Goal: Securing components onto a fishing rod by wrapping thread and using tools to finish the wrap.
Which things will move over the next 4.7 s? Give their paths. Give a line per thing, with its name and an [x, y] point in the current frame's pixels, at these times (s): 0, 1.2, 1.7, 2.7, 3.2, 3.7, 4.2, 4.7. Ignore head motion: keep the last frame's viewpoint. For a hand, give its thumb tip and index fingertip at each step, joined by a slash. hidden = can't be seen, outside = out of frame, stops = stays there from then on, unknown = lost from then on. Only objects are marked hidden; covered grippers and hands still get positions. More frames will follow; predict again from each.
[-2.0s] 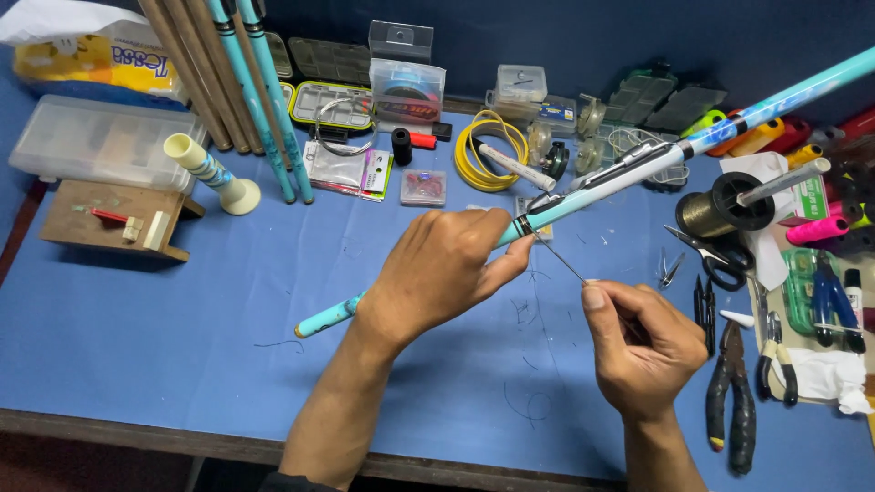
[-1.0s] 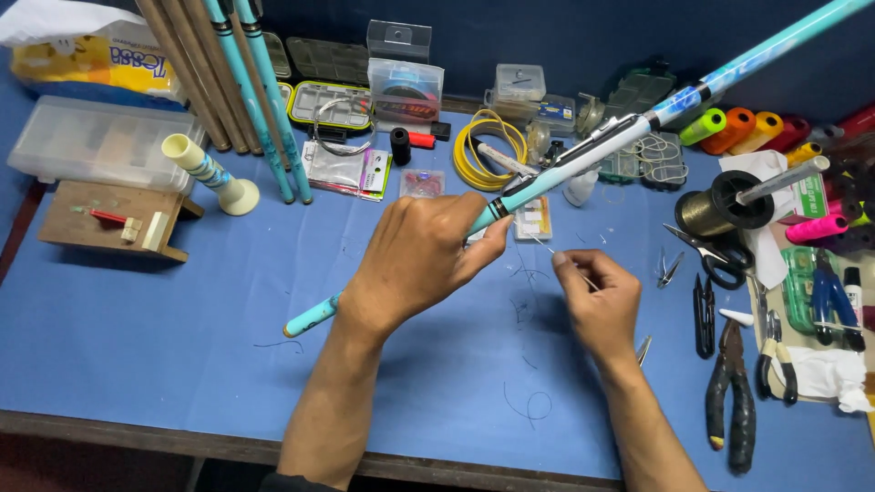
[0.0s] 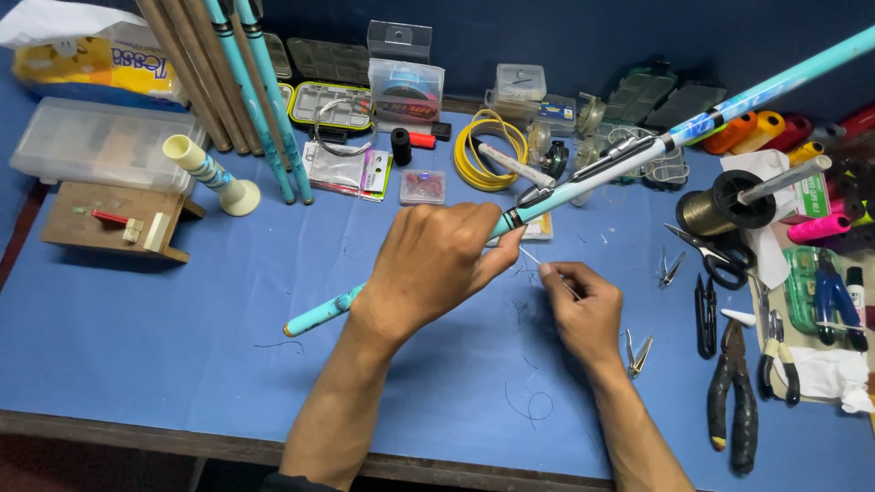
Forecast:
turquoise fishing rod: [599, 175] [612, 196] [594, 173] [605, 187] [614, 201] [620, 206] [606, 189] [595, 180]
long metal needle: [543, 268] [593, 292] [609, 276] [535, 268] [612, 303] [595, 295] [608, 314] [538, 267]
left hand: [518, 232]/[482, 238] [534, 247]/[492, 249] [512, 230]/[472, 237] [519, 233]/[486, 240] [533, 247]/[491, 250] [536, 250]/[497, 250] [520, 238]/[478, 244] [507, 229]/[478, 235]
right hand: [547, 270]/[543, 271] [605, 299]/[603, 300] [621, 281]/[614, 282] [537, 270]/[535, 272] [628, 314]/[623, 311] [607, 304]/[604, 306] [624, 319]/[620, 320] [542, 270]/[539, 272]

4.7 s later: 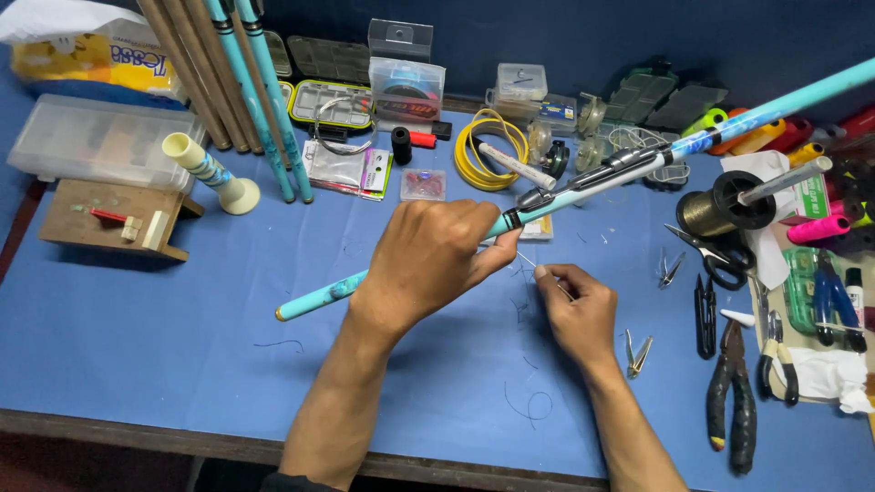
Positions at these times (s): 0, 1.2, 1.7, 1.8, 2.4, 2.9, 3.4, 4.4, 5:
turquoise fishing rod: [599, 183] [617, 206] [617, 206] [617, 206] [619, 208] [610, 201] [580, 174] [599, 154] [630, 187]
long metal needle: [540, 269] [592, 296] [592, 294] [592, 294] [592, 294] [626, 297] [557, 258] [532, 265] [618, 310]
left hand: [510, 232]/[481, 238] [534, 250]/[495, 248] [534, 251]/[496, 248] [535, 251]/[496, 248] [536, 253]/[495, 250] [528, 247]/[487, 247] [502, 224]/[473, 226] [510, 226]/[513, 221] [522, 236]/[528, 228]
right hand: [543, 272]/[540, 274] [604, 307]/[603, 306] [601, 302]/[599, 305] [604, 303]/[602, 304] [601, 303]/[599, 305] [645, 308]/[637, 305] [559, 260]/[556, 261] [536, 269]/[533, 272] [637, 322]/[626, 319]

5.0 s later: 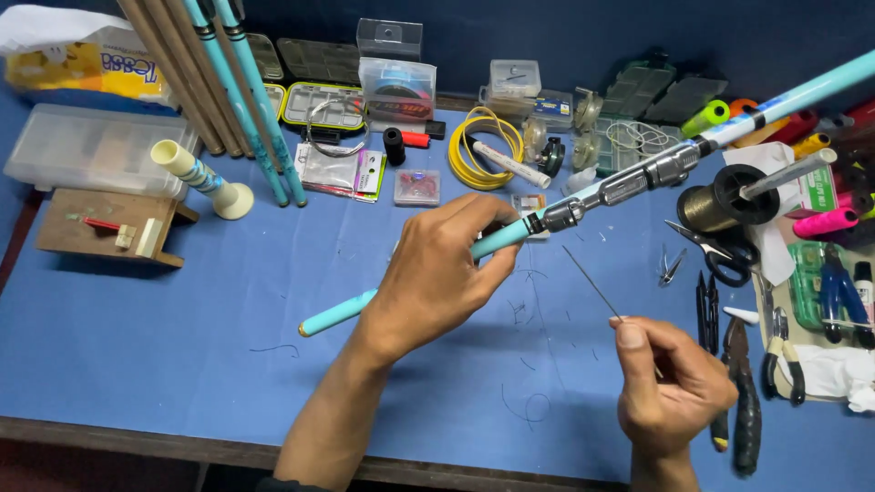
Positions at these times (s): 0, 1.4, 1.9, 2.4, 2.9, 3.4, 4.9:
turquoise fishing rod: [618, 187] [618, 191] [570, 153] [592, 171] [596, 176] [600, 185] [571, 155]
long metal needle: [612, 312] [599, 310] [560, 264] [530, 269] [544, 266] [580, 296] [597, 282]
left hand: [510, 239]/[515, 231] [502, 240]/[508, 228] [468, 220]/[471, 217] [486, 228]/[489, 221] [499, 231]/[497, 214] [494, 235]/[498, 228] [492, 236]/[483, 235]
right hand: [632, 324]/[621, 321] [617, 323]/[608, 321] [566, 268]/[560, 275] [534, 272]/[528, 282] [558, 276]/[551, 278] [597, 311]/[592, 307] [607, 286]/[600, 288]

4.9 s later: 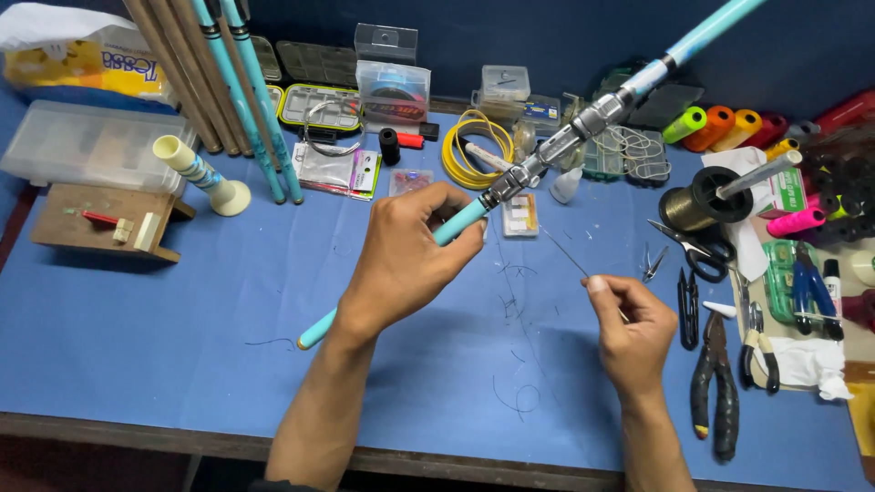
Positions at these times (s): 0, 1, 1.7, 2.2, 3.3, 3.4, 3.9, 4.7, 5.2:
turquoise fishing rod: [558, 148] [493, 232] [529, 234] [537, 235] [507, 258] [505, 265] [504, 277] [553, 270] [601, 212]
long metal needle: [584, 272] [525, 267] [577, 364] [563, 364] [562, 276] [548, 271] [529, 287] stops
silver nail clipper: [627, 346] [627, 346] [627, 346] [627, 346] [627, 346] [627, 346] [627, 346] [623, 348] [629, 297]
left hand: [484, 224]/[476, 223] [453, 320]/[447, 310] [487, 332]/[479, 314] [495, 333]/[484, 313] [458, 344]/[444, 329] [454, 348]/[439, 338] [446, 361]/[445, 349] [480, 347]/[479, 333] [519, 300]/[512, 286]
right hand: [593, 276]/[586, 278] [529, 268]/[526, 270] [601, 374]/[591, 373] [576, 372]/[571, 367] [567, 294]/[562, 297] [547, 286]/[547, 291] [543, 272]/[550, 279] [611, 353]/[629, 345] [631, 299]/[624, 308]

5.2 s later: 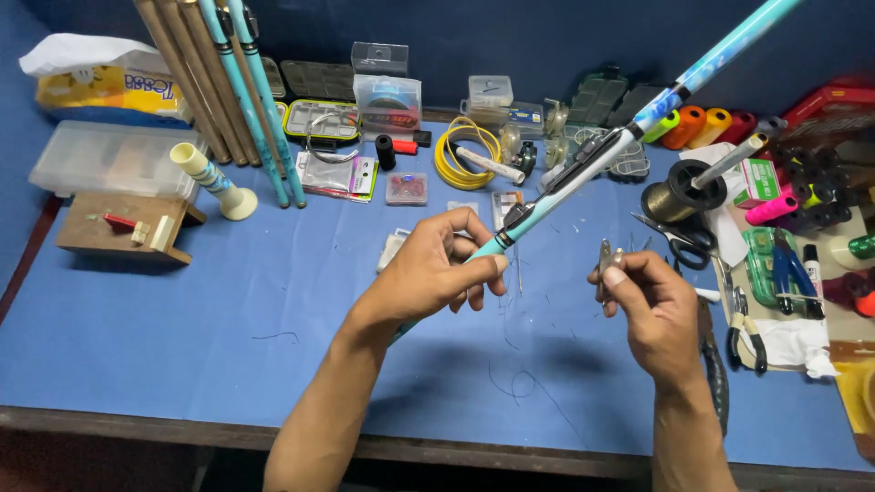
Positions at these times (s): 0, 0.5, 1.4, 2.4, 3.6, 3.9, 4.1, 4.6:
turquoise fishing rod: [570, 183] [590, 136] [583, 130] [578, 128] [581, 131] [579, 131] [568, 126] [475, 65]
silver nail clipper: [607, 269] [606, 203] [577, 197] [537, 212] [539, 211] [537, 211] [580, 200] hidden
left hand: [502, 266]/[497, 257] [532, 224]/[520, 204] [527, 212]/[516, 224] [522, 226]/[515, 230] [525, 228]/[512, 233] [526, 229]/[514, 231] [523, 215]/[515, 222] [457, 160]/[451, 173]
right hand: [608, 270]/[603, 280] [622, 213]/[608, 220] [577, 230]/[636, 189] [527, 252]/[577, 236] [524, 247]/[569, 236] [526, 246]/[569, 235] [588, 227]/[621, 201] [556, 309]/[545, 331]

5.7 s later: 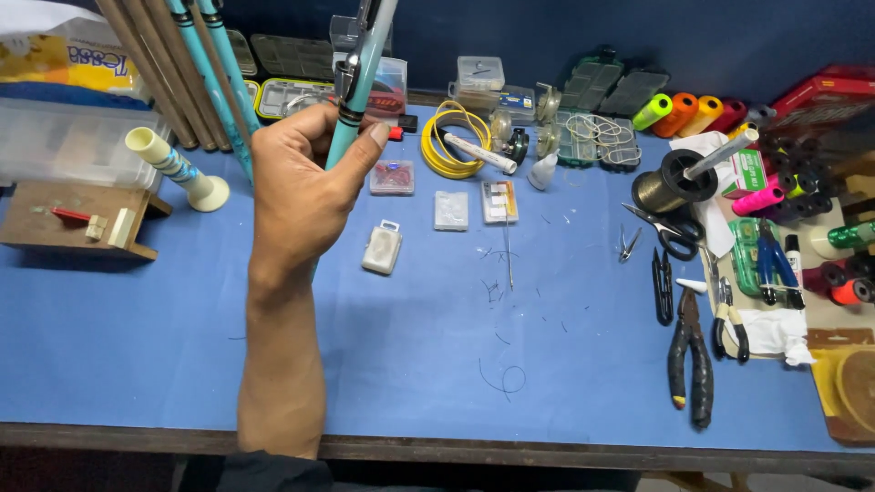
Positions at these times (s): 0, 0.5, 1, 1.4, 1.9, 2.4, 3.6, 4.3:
turquoise fishing rod: [377, 30] [375, 29] [387, 37] [401, 40] [525, 75] [536, 78] [572, 88] [572, 98]
silver nail clipper: hidden hidden hidden hidden hidden hidden [590, 221] [553, 209]
long black thread: hidden hidden [566, 281] [541, 312] [536, 302] [543, 274] stops
left hand: [386, 123]/[353, 163] [385, 126]/[381, 140] [397, 142]/[380, 133] [404, 161]/[374, 117] [454, 194]/[443, 152] [461, 197]/[446, 186] [511, 202]/[494, 197] [513, 206]/[501, 202]

